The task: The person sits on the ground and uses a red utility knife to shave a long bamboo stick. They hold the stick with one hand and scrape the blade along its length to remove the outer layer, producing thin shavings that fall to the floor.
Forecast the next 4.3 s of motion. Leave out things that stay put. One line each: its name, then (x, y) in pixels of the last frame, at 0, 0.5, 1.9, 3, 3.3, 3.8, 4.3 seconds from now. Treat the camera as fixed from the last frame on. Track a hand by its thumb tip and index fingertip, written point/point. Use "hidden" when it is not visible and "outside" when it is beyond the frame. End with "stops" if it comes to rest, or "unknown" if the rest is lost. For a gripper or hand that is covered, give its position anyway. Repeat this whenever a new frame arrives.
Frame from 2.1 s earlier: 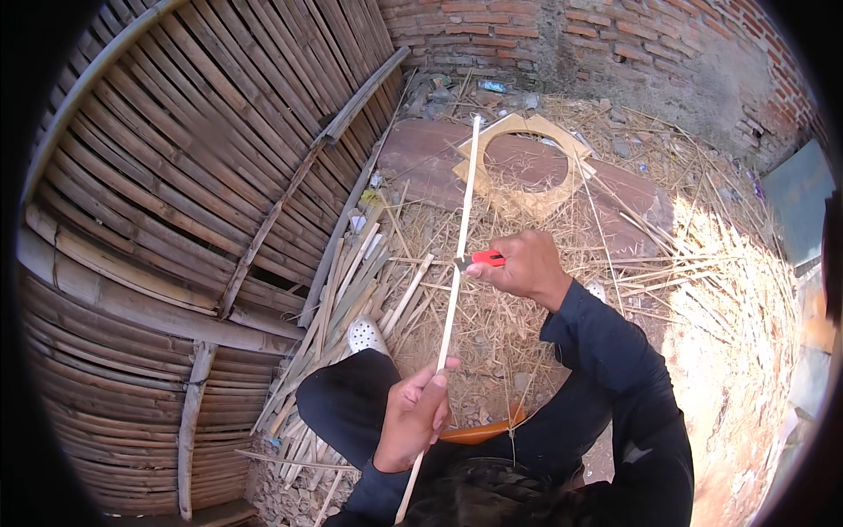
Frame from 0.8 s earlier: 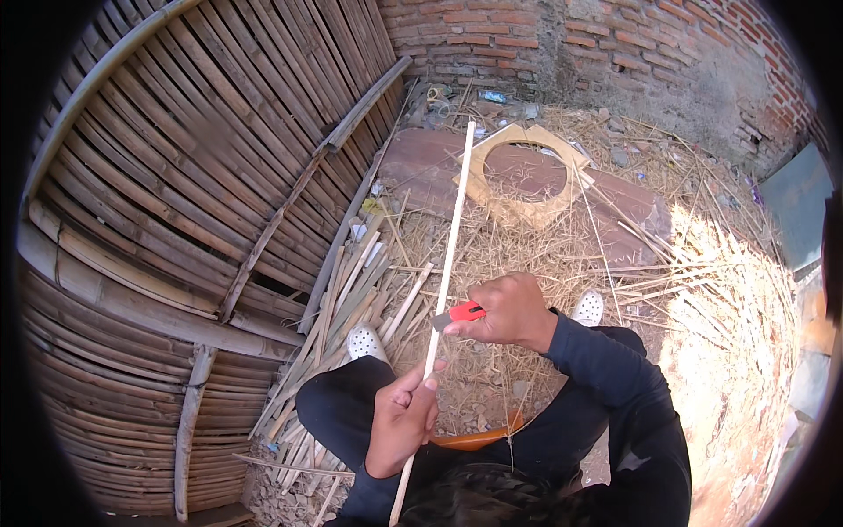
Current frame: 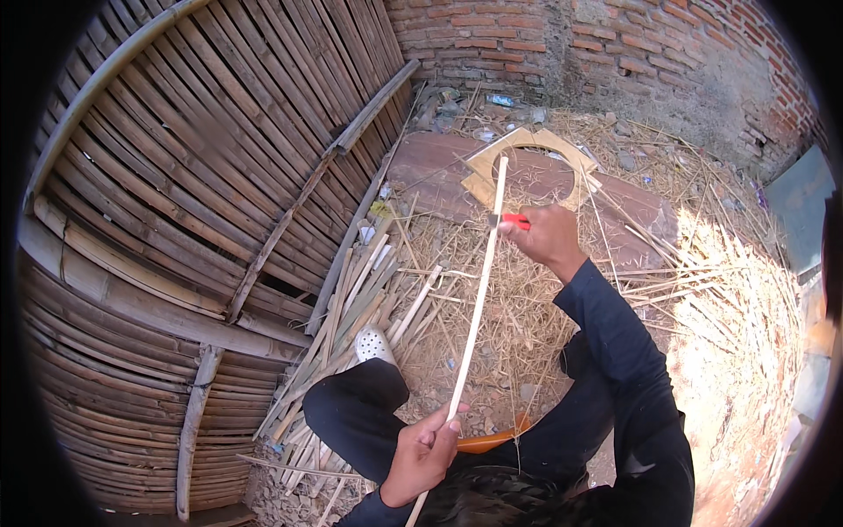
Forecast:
long pale bamboo stick: (470, 344) (455, 340) (471, 348) (447, 353) (474, 348) (461, 343) (467, 350)
red utility knife: (516, 221) (529, 259) (564, 207) (595, 204) (539, 229) (523, 258) (498, 281)
left hand: (462, 431)/(473, 416) (444, 420)/(451, 401) (443, 438)/(452, 422) (433, 439)/(442, 423) (452, 432)/(461, 421) (470, 343)/(480, 328) (475, 358)/(484, 344)
right hand: (509, 226)/(538, 226) (511, 268)/(537, 271) (548, 198)/(567, 227) (574, 197)/(589, 225) (512, 233)/(518, 246) (495, 263)/(509, 273) (481, 293)/(513, 282)

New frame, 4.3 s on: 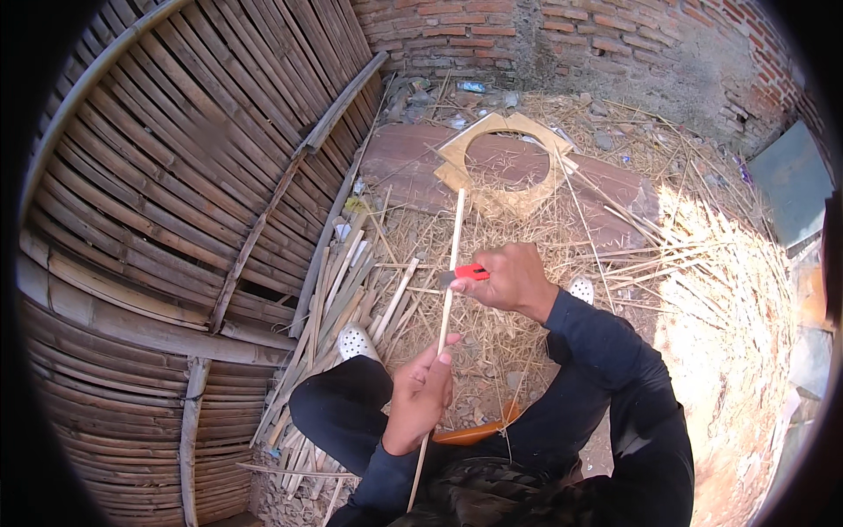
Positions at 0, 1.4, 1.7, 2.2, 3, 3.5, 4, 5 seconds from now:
long pale bamboo stick: (441, 345) (432, 352) (436, 357) (419, 362) (417, 354) (412, 359) (428, 365) (426, 373)
red utility knife: (470, 273) (473, 259) (487, 231) (469, 284) (452, 296) (451, 312) (472, 259) (453, 285)
left hand: (449, 354)/(459, 338) (426, 354)/(450, 343) (430, 365)/(456, 355) (416, 370)/(439, 357) (428, 374)/(444, 358) (411, 375)/(428, 354) (429, 384)/(445, 367) (431, 389)/(443, 372)
right hand: (452, 286)/(487, 272) (449, 286)/(490, 269) (463, 243)/(501, 232) (452, 294)/(485, 284) (444, 285)/(484, 267) (431, 328)/(469, 307) (445, 279)/(483, 271) (434, 305)/(466, 294)

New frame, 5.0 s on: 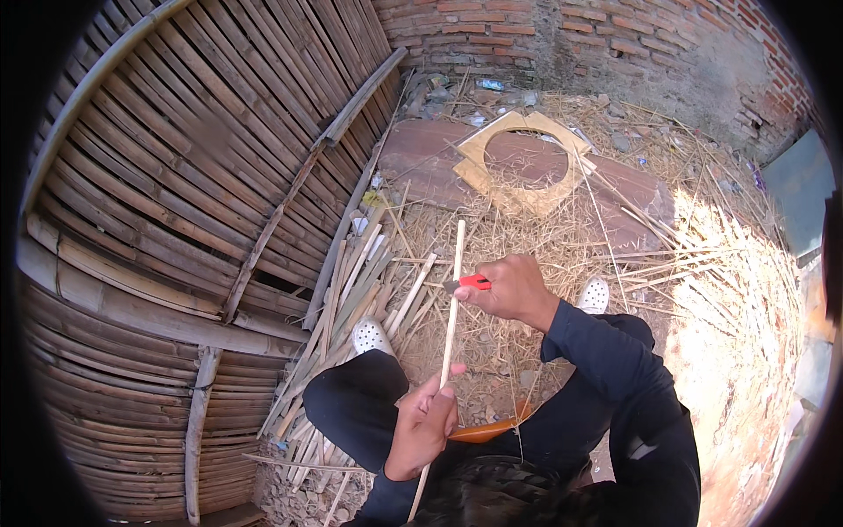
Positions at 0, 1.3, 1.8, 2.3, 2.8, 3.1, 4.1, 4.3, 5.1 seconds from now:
red utility knife: (474, 282) (485, 298) (483, 300) (480, 279) (477, 298) (501, 238) (491, 256) (470, 302) (500, 237)
left hand: (450, 385)/(462, 368) (431, 381)/(456, 366) (442, 374)/(466, 365) (428, 371)/(453, 363) (439, 376)/(462, 372) (446, 383)/(469, 381) (440, 380)/(464, 380) (433, 373)/(457, 374) (446, 394)/(471, 394)
right hand: (455, 301)/(486, 291) (466, 308)/(498, 294) (460, 324)/(497, 302) (456, 307)/(490, 291) (456, 312)/(493, 295) (476, 257)/(511, 256) (466, 279)/(504, 273) (450, 314)/(487, 297) (482, 244)/(521, 241)

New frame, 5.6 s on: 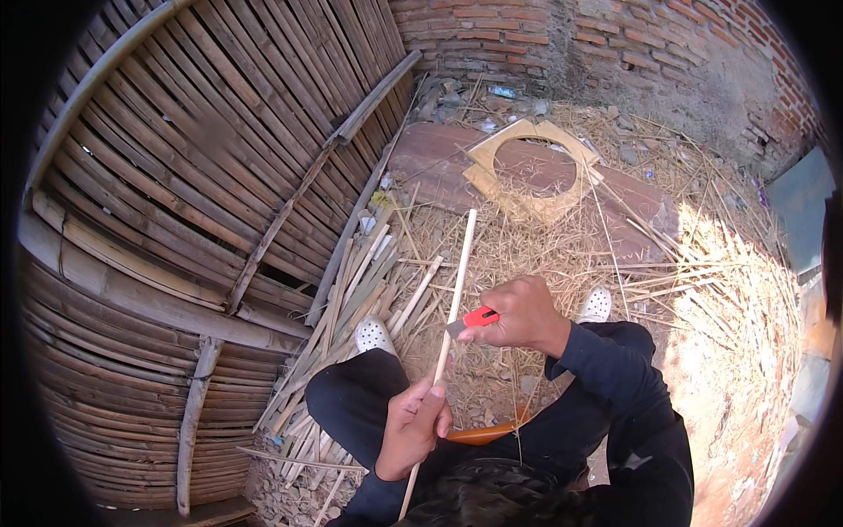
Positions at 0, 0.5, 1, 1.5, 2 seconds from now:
long pale bamboo stick: (441, 365) (453, 366) (447, 368) (459, 381) (450, 369)
red utility knife: (481, 318) (493, 291) (479, 320) (481, 324) (482, 328)
left hand: (443, 384)/(449, 360) (455, 391)/(460, 363) (447, 385)/(458, 361) (448, 407)/(468, 386) (442, 385)/(467, 378)
right hand: (464, 326)/(501, 308) (474, 303)/(505, 296) (457, 343)/(489, 324) (522, 230)/(531, 261) (465, 340)/(503, 320)

